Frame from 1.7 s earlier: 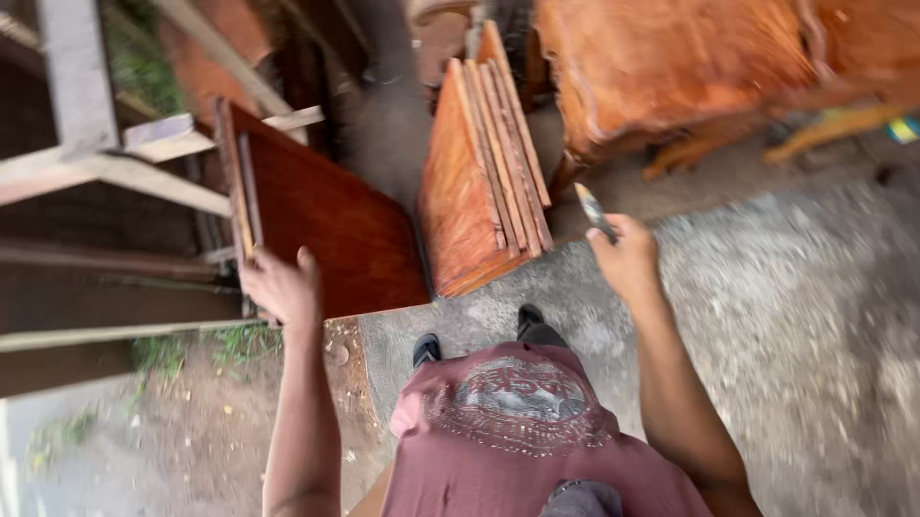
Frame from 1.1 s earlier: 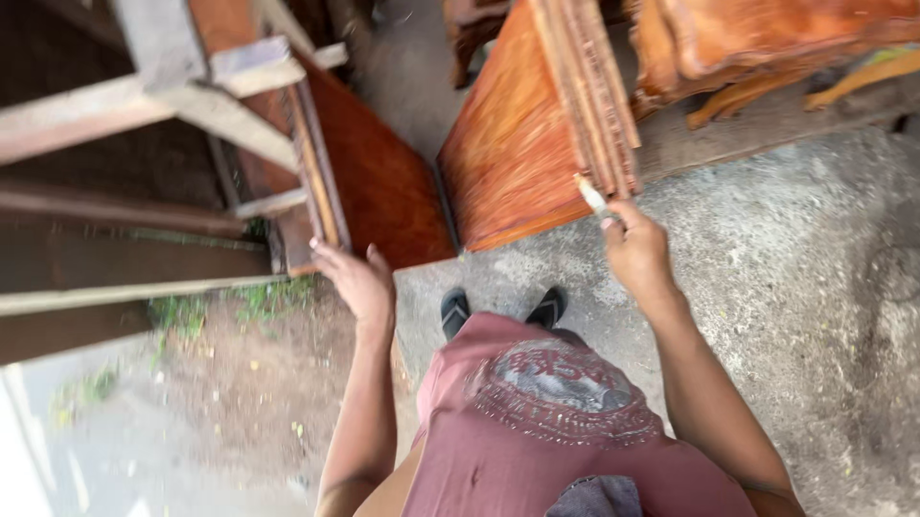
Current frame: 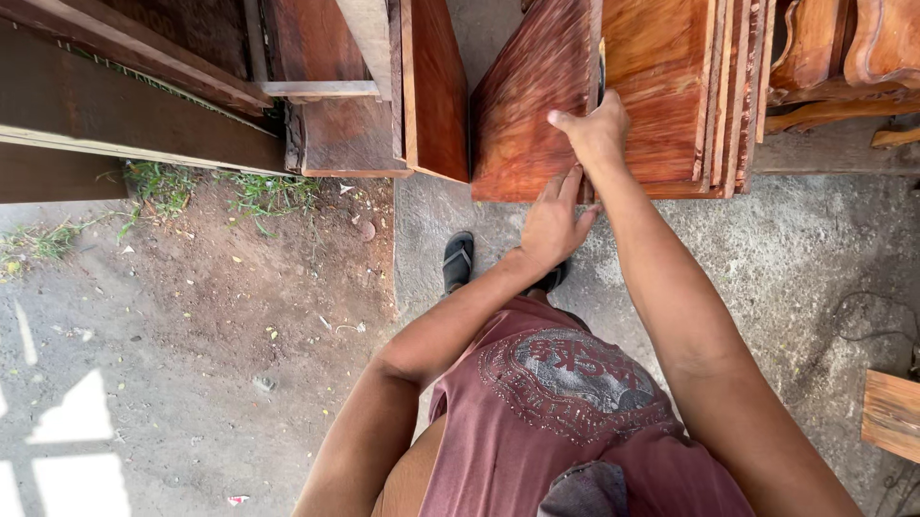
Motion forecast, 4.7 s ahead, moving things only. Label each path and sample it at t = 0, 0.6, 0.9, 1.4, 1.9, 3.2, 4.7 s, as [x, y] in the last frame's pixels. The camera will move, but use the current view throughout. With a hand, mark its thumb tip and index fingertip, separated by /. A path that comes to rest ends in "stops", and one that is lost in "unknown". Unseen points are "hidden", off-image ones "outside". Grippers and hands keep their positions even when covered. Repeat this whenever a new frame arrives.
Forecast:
reddish varnished wooden board: [539, 101] [599, 139] [752, 161] outside outside outside outside
small putty knife: [601, 79] [737, 140] outside outside outside outside hidden
left hand: [597, 204]/[574, 161] [553, 204]/[583, 213] [616, 244]/[631, 246] [875, 232]/[886, 230] [829, 146]/[821, 126] outside outside
right hand: [531, 86]/[584, 69] [678, 173]/[696, 153] outside outside outside outside outside

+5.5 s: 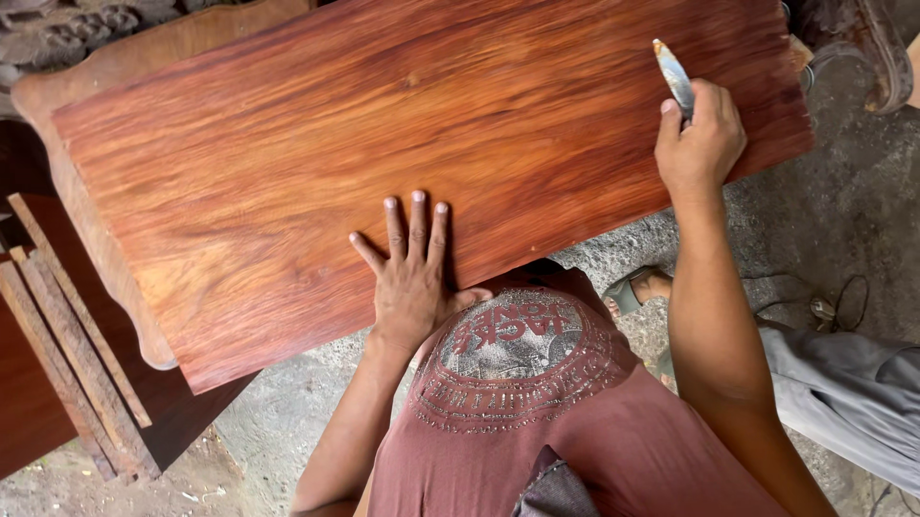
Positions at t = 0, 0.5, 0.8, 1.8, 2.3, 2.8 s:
reddish varnished wooden board: [424, 165] [447, 143] [475, 120] hidden hidden outside
small putty knife: [680, 89] [767, 69] [820, 59] outside [837, 28] outside
left hand: [493, 294]/[438, 202] [487, 270]/[454, 193] [538, 232]/[522, 176] unknown
right hand: [671, 106]/[688, 92] [756, 80]/[769, 76] [819, 73]/[815, 83] outside [825, 42]/[820, 46] outside

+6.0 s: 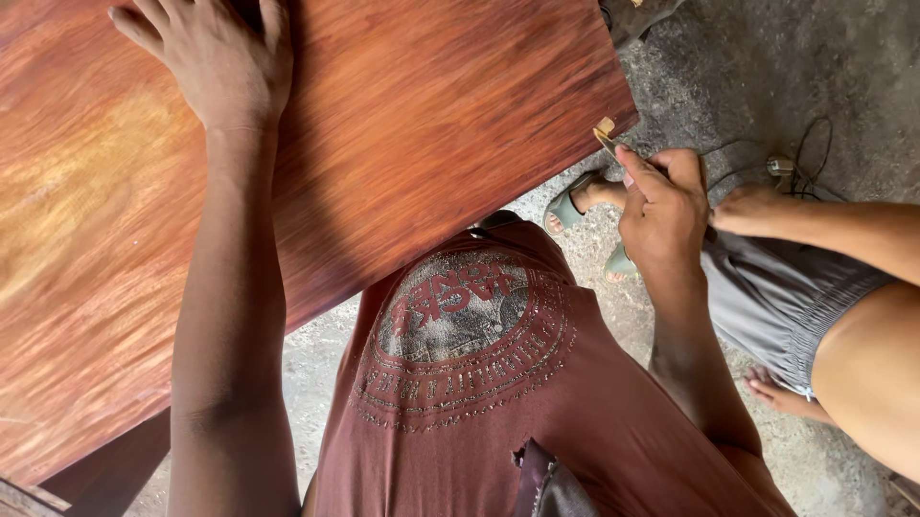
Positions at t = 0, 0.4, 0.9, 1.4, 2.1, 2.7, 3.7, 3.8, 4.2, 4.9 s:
small putty knife: [632, 161] [631, 157] [647, 158] [613, 145] [621, 132] [618, 145] [632, 160] [628, 147] [613, 164] [632, 139]
right hand: [635, 174]/[626, 147] [636, 171]/[623, 142] [637, 172]/[627, 147] [627, 155]/[622, 128] [631, 152]/[626, 125] [628, 163]/[622, 140] [634, 174]/[624, 150] [638, 172]/[633, 147] [631, 181]/[626, 156] [640, 164]/[631, 141]

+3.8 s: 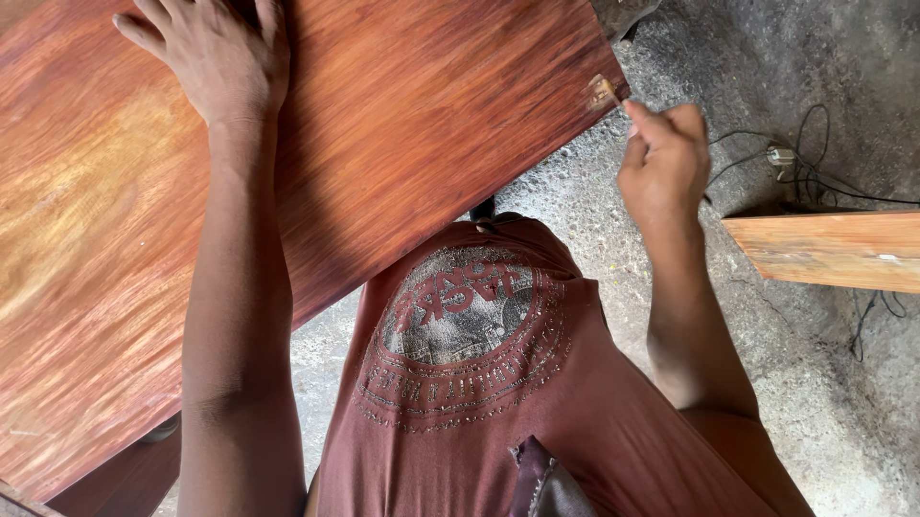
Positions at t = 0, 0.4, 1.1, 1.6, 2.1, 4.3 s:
reddish varnished wooden board: [244, 151] [247, 149] [247, 151] [242, 143] [222, 137] [39, 288]
small putty knife: [627, 109] [613, 129] [630, 99] [633, 110] [452, 83] [384, 90]
left hand: outside outside outside outside [334, 118]/[254, 47] [108, 407]/[27, 399]
right hand: [639, 133]/[632, 108] [632, 144]/[625, 119] [640, 125]/[629, 101] [639, 133]/[627, 113] [470, 85]/[453, 79] [395, 117]/[396, 107]

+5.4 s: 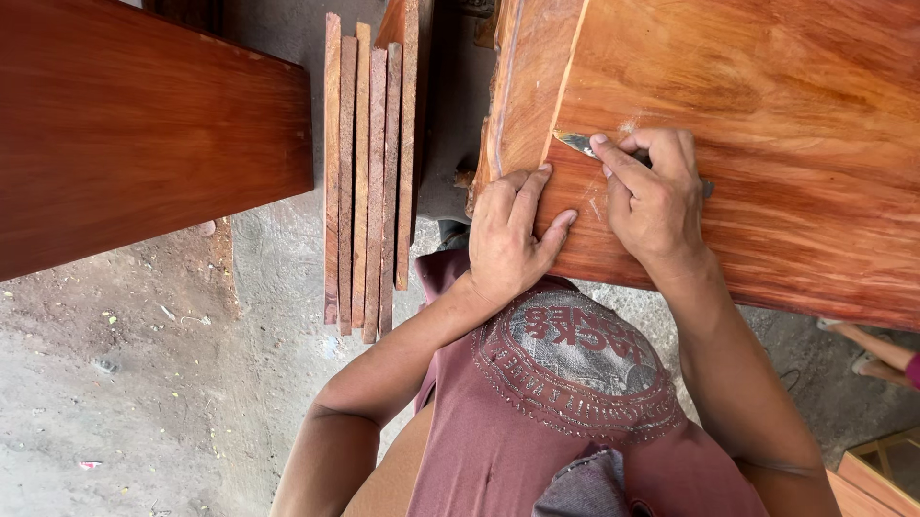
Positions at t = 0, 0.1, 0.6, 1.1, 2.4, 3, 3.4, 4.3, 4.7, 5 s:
reddish varnished wooden board: [834, 151] [830, 155] [824, 160] [823, 162] [826, 171] [822, 160] [815, 156] [870, 186] [735, 217] [681, 199]
small putty knife: [611, 152] [611, 150] [611, 153] [604, 158] [607, 157] [604, 148] [631, 140] [749, 219] [769, 305] [711, 314]
left hand: [571, 215]/[545, 166] [571, 216]/[545, 167] [570, 219]/[545, 167] [570, 218]/[545, 168] [568, 219]/[545, 167] [570, 219]/[547, 168] [569, 220]/[546, 166] [560, 219]/[543, 174] [535, 203]/[514, 158] [510, 193]/[487, 160]
right hand: [612, 161]/[595, 140] [613, 158]/[599, 141] [613, 165]/[590, 143] [609, 168]/[586, 147] [613, 166]/[591, 146] [611, 157]/[592, 140] [627, 144]/[611, 137] [754, 238]/[757, 213] [733, 312]/[773, 308] [695, 327]/[716, 317]

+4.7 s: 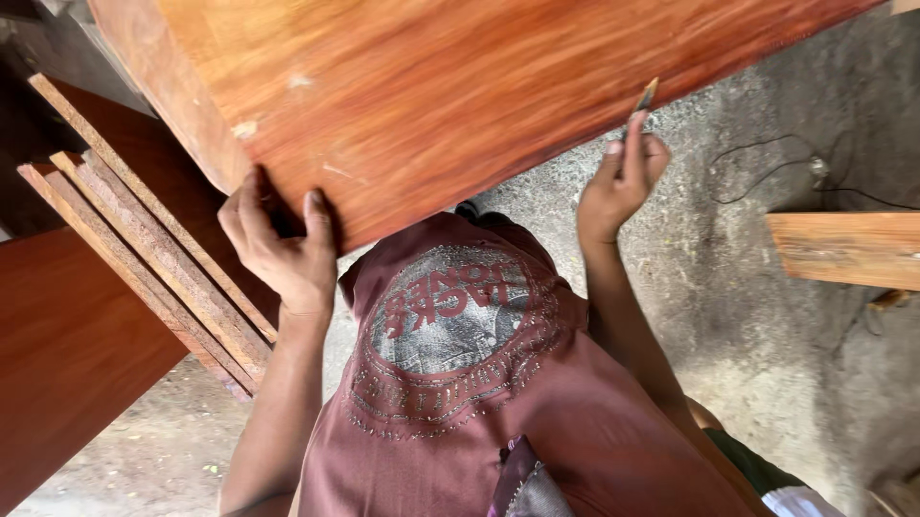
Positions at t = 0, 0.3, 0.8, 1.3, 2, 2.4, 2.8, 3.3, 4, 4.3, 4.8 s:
reddish varnished wooden board: [503, 65] [477, 79] [481, 67] [474, 66] [506, 37] [440, 5] [440, 3] [439, 6] [438, 1] outside outside
small putty knife: [638, 115] [593, 162] [611, 130] [630, 138] [431, 172] [328, 123] [338, 113] [340, 125] [339, 88] [334, 112] [343, 117]
left hand: [310, 188]/[247, 166] [295, 193]/[248, 180] [296, 202]/[250, 192] [293, 194]/[245, 187] [347, 228]/[292, 190] [358, 229]/[296, 188] stops
right hand: [615, 145]/[641, 115] [591, 184]/[597, 161] [610, 135]/[617, 138] [637, 153]/[642, 121] [448, 174]/[423, 159] [351, 125]/[322, 126] [357, 114]/[322, 113] [348, 128]/[319, 131] [342, 94]/[320, 105] [346, 115]/[316, 125] [355, 117]/[332, 122]

